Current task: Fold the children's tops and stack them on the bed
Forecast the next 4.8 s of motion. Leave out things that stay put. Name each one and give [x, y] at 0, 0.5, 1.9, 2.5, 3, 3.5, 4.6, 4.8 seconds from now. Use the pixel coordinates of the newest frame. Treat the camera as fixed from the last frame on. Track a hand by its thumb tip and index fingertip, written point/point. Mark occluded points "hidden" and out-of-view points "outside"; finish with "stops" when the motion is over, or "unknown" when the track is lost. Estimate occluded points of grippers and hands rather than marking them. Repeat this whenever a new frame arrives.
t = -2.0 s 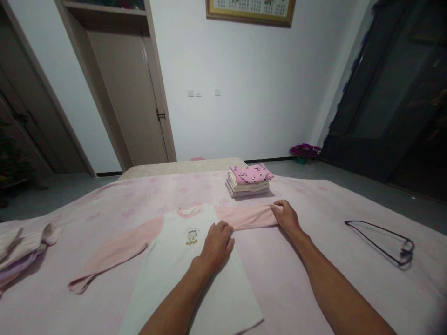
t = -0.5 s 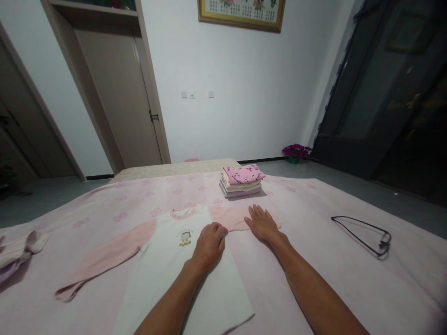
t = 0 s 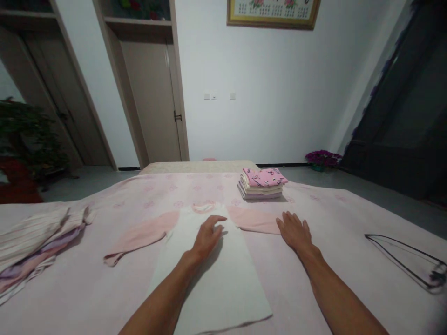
white child's top with pink sleeves: [218, 261] [205, 258] stops
left hand: [218, 227]/[224, 219] [125, 234]/[120, 234] [109, 235]/[112, 226] [150, 231]/[149, 220] [160, 223]/[160, 216] [163, 226]/[163, 214] [123, 241]/[125, 228] [124, 237]/[120, 229]

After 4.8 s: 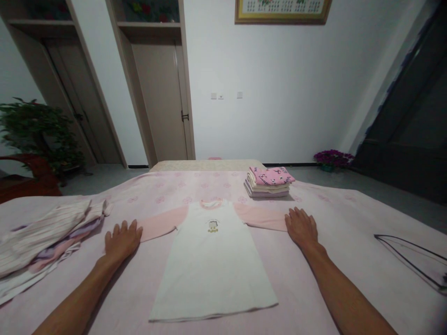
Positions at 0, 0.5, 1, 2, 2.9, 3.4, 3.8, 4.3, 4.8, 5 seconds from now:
left hand: [139, 228]/[136, 221] [204, 247]/[203, 230] [194, 290]/[205, 261] [196, 260]/[200, 261] [201, 204]/[199, 204] [200, 201]/[196, 202] [199, 200]/[196, 202] [200, 201]/[200, 199] [215, 211]/[214, 201] [211, 208]/[207, 198]
right hand: [290, 217]/[291, 211] [228, 231]/[225, 216] [221, 286]/[209, 257] [227, 263]/[218, 257] [224, 202]/[222, 202] [225, 200]/[225, 201] [226, 199]/[227, 199] [228, 199]/[228, 200] [219, 205]/[217, 199] [217, 206]/[219, 197]

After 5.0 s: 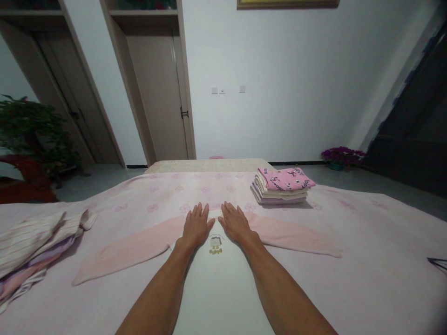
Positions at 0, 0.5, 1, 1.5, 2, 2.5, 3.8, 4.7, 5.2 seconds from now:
white child's top with pink sleeves: [217, 273] [216, 277] [208, 287] [218, 285] [215, 289] [215, 290] [216, 302] [224, 299] [226, 264]
left hand: [213, 219]/[208, 206] [206, 219]/[203, 204] [155, 248]/[156, 232] [116, 254]/[114, 240] [87, 262]/[78, 260] [89, 255]/[87, 255] outside [194, 262]/[194, 262] [197, 228]/[198, 215]
right hand: [220, 217]/[222, 205] [220, 215]/[223, 202] [198, 249]/[203, 229] outside/[147, 294] outside outside [215, 228]/[214, 218] [229, 232]/[217, 227] [200, 317]/[195, 318]

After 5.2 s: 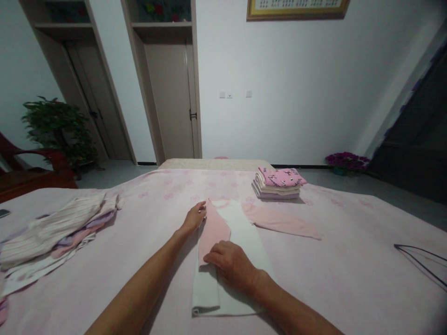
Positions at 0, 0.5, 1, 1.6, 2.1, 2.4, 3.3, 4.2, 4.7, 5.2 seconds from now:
white child's top with pink sleeves: [229, 236] [226, 239] [227, 238] [226, 238] [227, 242] [227, 242] [227, 244] stops
left hand: [207, 212]/[207, 203] [203, 210]/[207, 202] [204, 209]/[206, 203] [204, 208]/[204, 205] [204, 209]/[204, 204] [204, 209]/[204, 203] [191, 284]/[197, 271] [190, 312]/[201, 287] [186, 319]/[198, 311] [196, 320]/[196, 319]
right hand: [210, 264]/[207, 264] [221, 274]/[210, 273] [219, 277]/[210, 276] [216, 281]/[210, 279] [210, 284]/[208, 283] [204, 295]/[209, 291] [218, 280]/[210, 285] [218, 297]/[215, 301] [225, 297]/[220, 303] [231, 301]/[221, 305]

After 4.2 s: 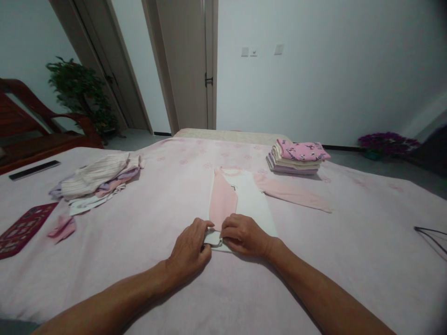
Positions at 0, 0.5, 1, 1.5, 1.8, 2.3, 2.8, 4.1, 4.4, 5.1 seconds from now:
left hand: [204, 245]/[213, 230] [200, 249]/[209, 245] [208, 250]/[208, 250] [219, 240]/[226, 227] [222, 233]/[224, 233] [243, 231]/[243, 235] [249, 212]/[250, 210] [221, 174]/[219, 172] [214, 167]/[214, 162] [222, 183]/[230, 175]
right hand: [226, 238]/[224, 241] [232, 239]/[228, 243] [238, 243]/[229, 244] [233, 241]/[226, 243] [250, 217]/[241, 217] [316, 195]/[316, 188] [299, 189]/[300, 190] [262, 212]/[258, 204] [248, 215]/[247, 214] [249, 179]/[242, 174]

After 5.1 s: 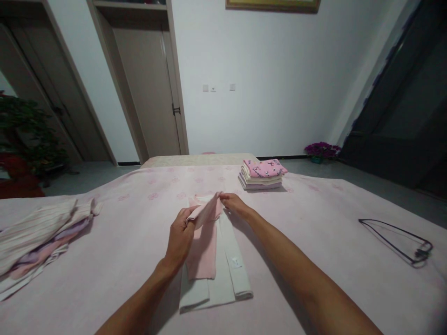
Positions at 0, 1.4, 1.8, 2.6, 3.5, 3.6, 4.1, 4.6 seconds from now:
white child's top with pink sleeves: [214, 247] [212, 235] [212, 236] [212, 238] [212, 243] stops
left hand: [194, 219]/[202, 208] [227, 268]/[232, 270] [225, 273]/[233, 270] [231, 278]/[233, 273] [204, 258]/[206, 263] [204, 265]/[207, 269] [204, 266]/[207, 269] [211, 274]/[216, 272]
right hand: [223, 205]/[216, 201] [221, 202]/[217, 199] [222, 201]/[219, 199] [224, 202]/[222, 198] [229, 220]/[223, 215] [222, 220]/[217, 216] [214, 223]/[209, 224] [213, 221]/[209, 216]

